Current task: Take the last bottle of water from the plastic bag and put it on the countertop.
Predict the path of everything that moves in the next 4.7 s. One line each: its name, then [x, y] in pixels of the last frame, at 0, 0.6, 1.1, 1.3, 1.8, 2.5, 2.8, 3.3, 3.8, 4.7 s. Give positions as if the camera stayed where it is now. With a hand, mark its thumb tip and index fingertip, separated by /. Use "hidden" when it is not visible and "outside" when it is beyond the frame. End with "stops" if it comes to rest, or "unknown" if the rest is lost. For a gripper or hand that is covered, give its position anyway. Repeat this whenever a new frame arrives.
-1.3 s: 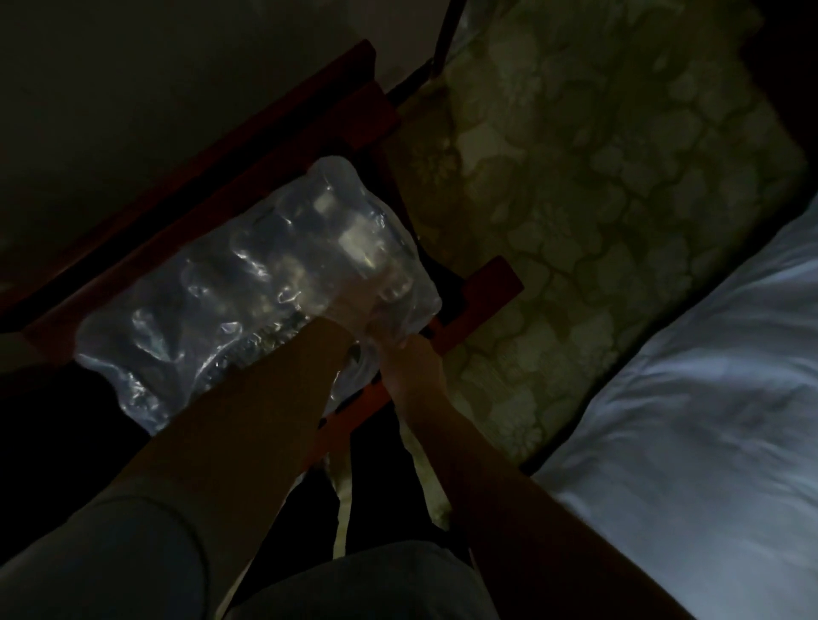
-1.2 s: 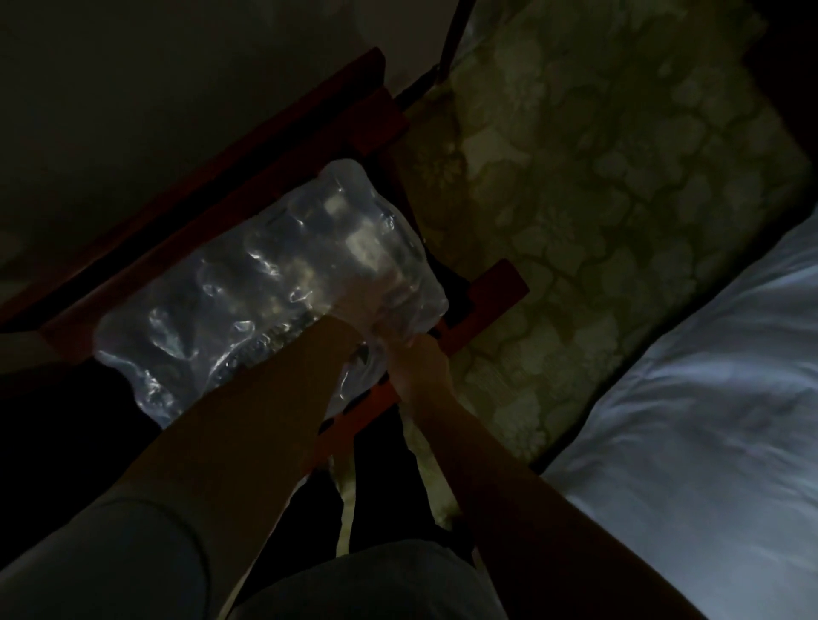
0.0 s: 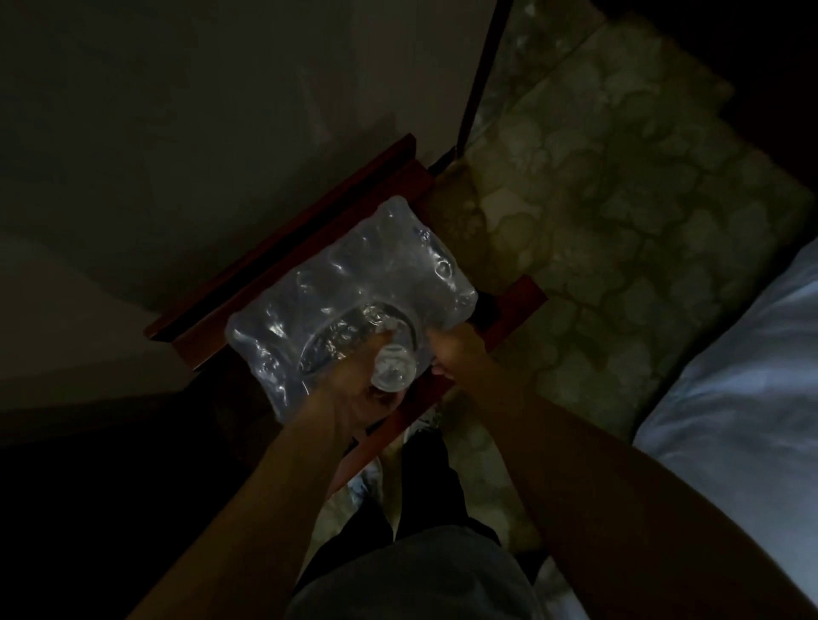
clear water bottle with white cap: [395, 362] [383, 366] [112, 282] outside hidden hidden hidden hidden hidden hidden
left hand: [396, 336]/[399, 353] [392, 371]/[409, 373] [75, 373]/[169, 332] outside unknown
right hand: [430, 328]/[432, 343] [371, 347]/[384, 370] [115, 280]/[174, 301] outside unknown

